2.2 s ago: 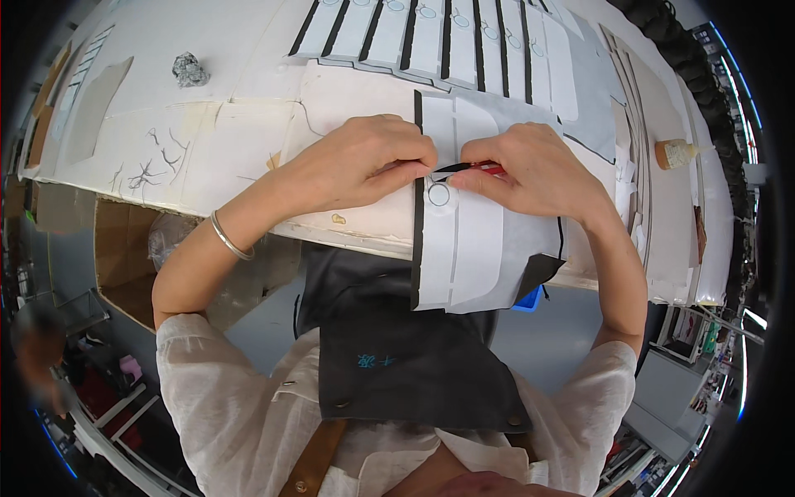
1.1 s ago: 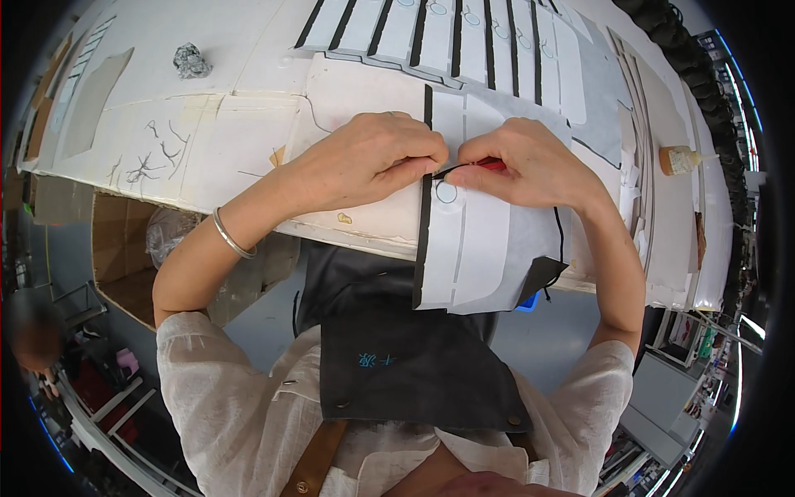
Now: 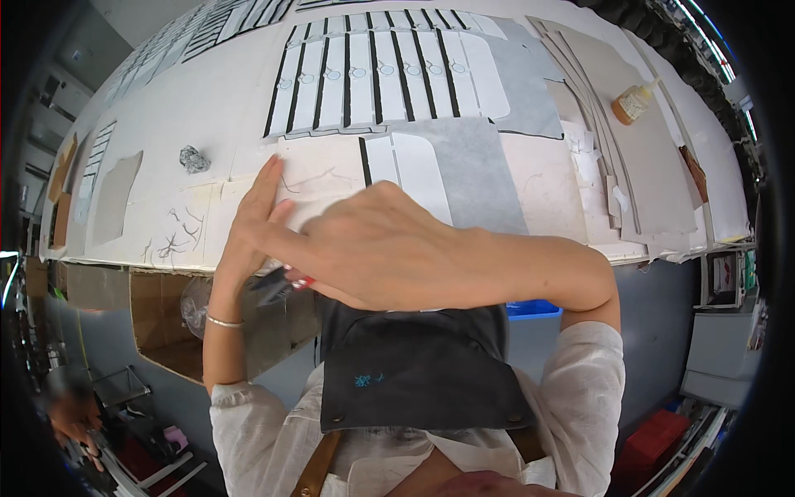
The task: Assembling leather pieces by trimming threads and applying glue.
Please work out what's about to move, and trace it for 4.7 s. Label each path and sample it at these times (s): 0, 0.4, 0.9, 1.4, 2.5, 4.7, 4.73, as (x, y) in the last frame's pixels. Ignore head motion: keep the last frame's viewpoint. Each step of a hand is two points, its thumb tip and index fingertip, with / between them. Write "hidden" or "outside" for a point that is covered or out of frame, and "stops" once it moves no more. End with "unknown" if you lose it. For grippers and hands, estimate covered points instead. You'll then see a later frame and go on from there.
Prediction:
grey-backed leather panel with white flap and folded black corner: (450, 186) (450, 186) (464, 219) (535, 46) (506, 87) (516, 80) (516, 80)
red and black thread snips on a cord: (288, 282) (617, 186) (592, 176) stops
blue plastic bin: (533, 307) (533, 307) (533, 307) (533, 307) (533, 307) (525, 286) (525, 288)
left hand: (287, 208)/(277, 169) (219, 277)/(217, 267) (449, 270)/(433, 271) (506, 66)/(478, 92) (492, 123)/(483, 88) (454, 93)/(459, 70) (455, 93)/(458, 70)
right hand: (327, 253)/(306, 221) (607, 184)/(618, 175) (525, 202)/(520, 168) (565, 82)/(577, 53) (550, 105)/(555, 112) (489, 309)/(487, 309) (487, 308)/(486, 308)

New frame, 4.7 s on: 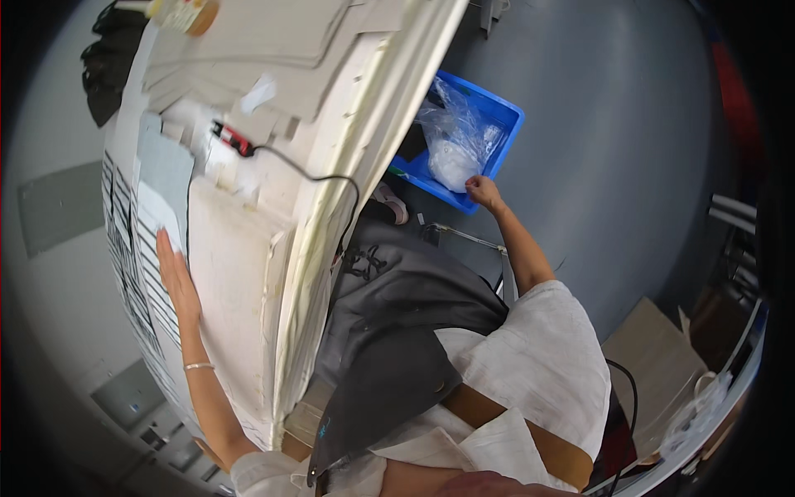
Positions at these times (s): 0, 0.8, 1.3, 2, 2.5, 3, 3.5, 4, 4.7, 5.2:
grey-backed leather panel with white flap: hidden hidden hidden hidden hidden (442, 210) (402, 276) (252, 306) (154, 190) (168, 167)
stack of dark leather pieces: hidden (438, 172) (435, 170) (439, 161) (455, 154) (428, 207) (495, 194) (454, 154) hidden hidden
clear plastic bag with white contents: (456, 143) (491, 161) (455, 207) stops
blue plastic bin: (460, 140) (476, 167) stops
left hand: (177, 252)/(164, 230) (162, 268)/(149, 247) unknown
right hand: (465, 187)/(465, 186) (474, 213)/(477, 214) (450, 184)/(452, 186) (443, 172)/(444, 168) (443, 203)/(438, 179) (430, 222)/(436, 228) (532, 187)/(534, 196) (494, 161)/(496, 166) (179, 132)/(181, 102) (176, 125)/(177, 113)

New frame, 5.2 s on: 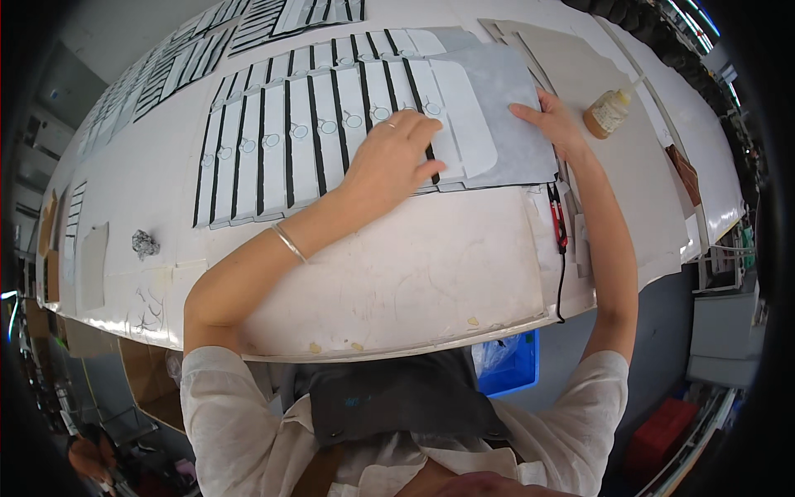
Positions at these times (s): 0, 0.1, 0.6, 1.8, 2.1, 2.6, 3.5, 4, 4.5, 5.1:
amber glue squeeze bottle: (607, 113) (607, 113) (619, 105) (568, 79) (595, 87) (612, 97) (605, 77) (573, 55) (557, 42) (562, 42)
left hand: (445, 167)/(434, 130) (457, 198)/(453, 144) (451, 202)/(450, 153) (469, 193)/(461, 146) (471, 194)/(462, 148) (475, 193)/(467, 147) (481, 192)/(472, 146) (472, 191)/(464, 146) (466, 195)/(461, 149) (466, 195)/(460, 148)
right hand: (510, 109)/(509, 99) (511, 106)/(509, 98) (574, 114)/(569, 101) (577, 83)/(574, 68) (599, 90)/(600, 77) (600, 90)/(607, 84) (618, 75)/(609, 66) (567, 50)/(569, 44) (549, 41)/(552, 36) (555, 36)/(555, 31)

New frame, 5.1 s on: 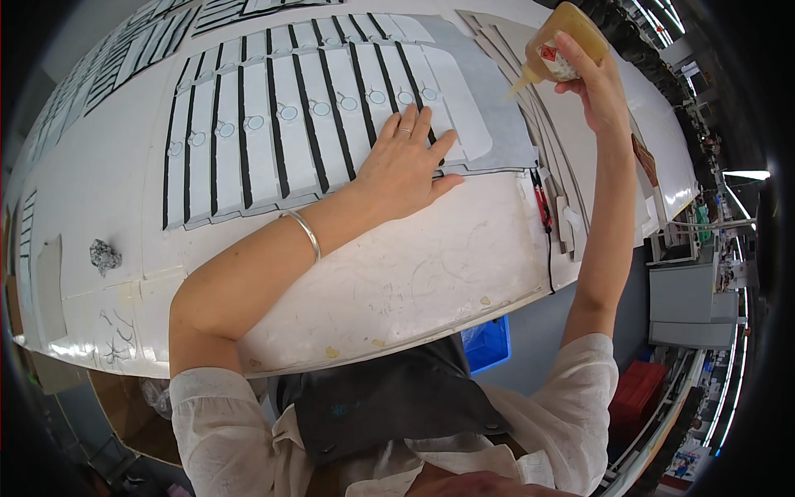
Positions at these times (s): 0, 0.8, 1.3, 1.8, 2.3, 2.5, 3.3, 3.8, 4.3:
amber glue squeeze bottle: (565, 45) (543, 70) (513, 69) (506, 71) (508, 68) (504, 62) (507, 63) (545, 68) (493, 58)
left hand: (456, 178)/(448, 133) (454, 178)/(444, 132) (455, 179)/(443, 132) (457, 180)/(443, 133) (456, 179)/(442, 133) (456, 180)/(442, 136) (455, 180)/(439, 135) (450, 180)/(433, 138) (451, 180)/(432, 138)
right hand: (558, 39)/(550, 31) (549, 60)/(534, 56) (513, 59)/(502, 57) (507, 61)/(496, 58) (509, 60)/(497, 54) (504, 53)/(494, 47) (507, 50)/(496, 51) (562, 56)/(524, 51) (494, 43)/(482, 45)

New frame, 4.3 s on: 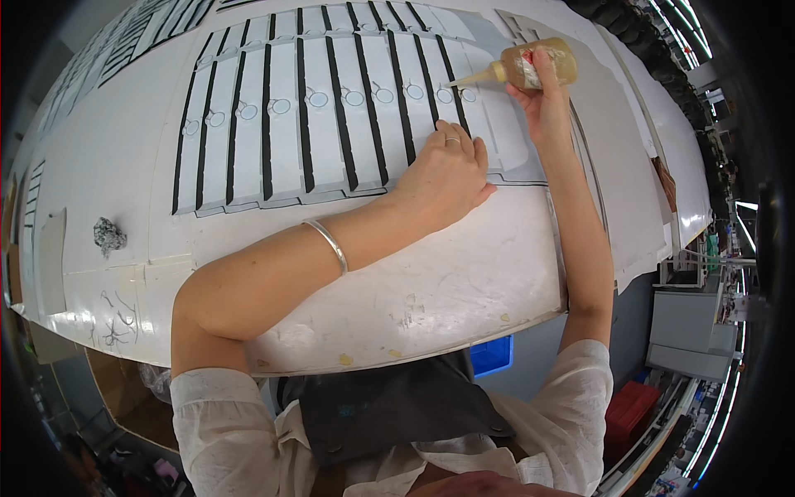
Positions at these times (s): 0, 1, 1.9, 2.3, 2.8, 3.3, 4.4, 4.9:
amber glue squeeze bottle: (538, 66) (531, 67) (514, 60) (504, 58) (505, 61) (518, 48) (479, 44) (550, 29)
left hand: (483, 186)/(469, 141) (484, 187)/(469, 143) (435, 193)/(416, 136) (435, 193)/(416, 136) (436, 194)/(416, 137) (434, 192)/(416, 136) (437, 196)/(416, 138) (424, 192)/(388, 139)
right hand: (541, 52)/(527, 51) (535, 55)/(521, 52) (517, 46)/(504, 43) (505, 45)/(492, 44) (514, 49)/(496, 47) (534, 35)/(508, 29) (474, 33)/(463, 31) (580, 22)/(519, 8)

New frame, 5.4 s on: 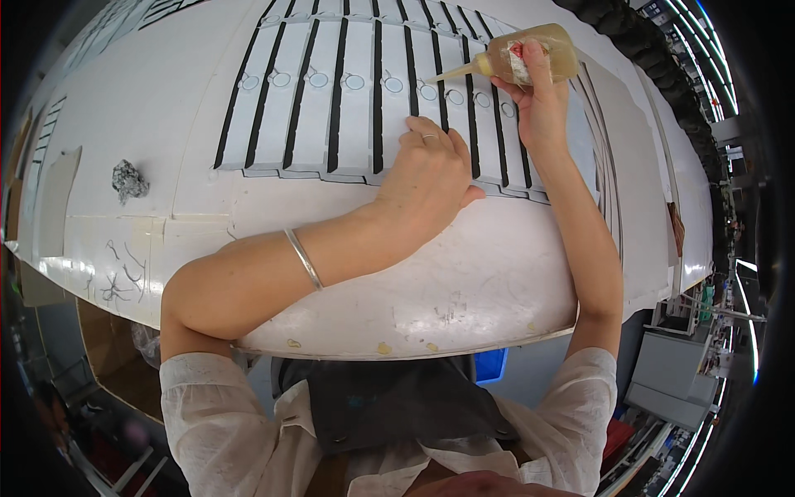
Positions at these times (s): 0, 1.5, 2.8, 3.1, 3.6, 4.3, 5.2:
amber glue squeeze bottle: (532, 57) (605, 54) (501, 49) (517, 52) (480, 33) (463, 35) (597, 21)
left hand: (467, 191)/(440, 137) (416, 204)/(402, 138) (423, 201)/(407, 138) (423, 200)/(407, 138) (422, 200)/(408, 137) (423, 200)/(408, 137) (419, 197)/(383, 131)
right hand: (535, 45)/(520, 40) (630, 55)/(586, 28) (495, 36)/(483, 33) (533, 38)/(504, 37) (486, 17)/(470, 16) (458, 19)/(449, 18) (641, 27)/outside

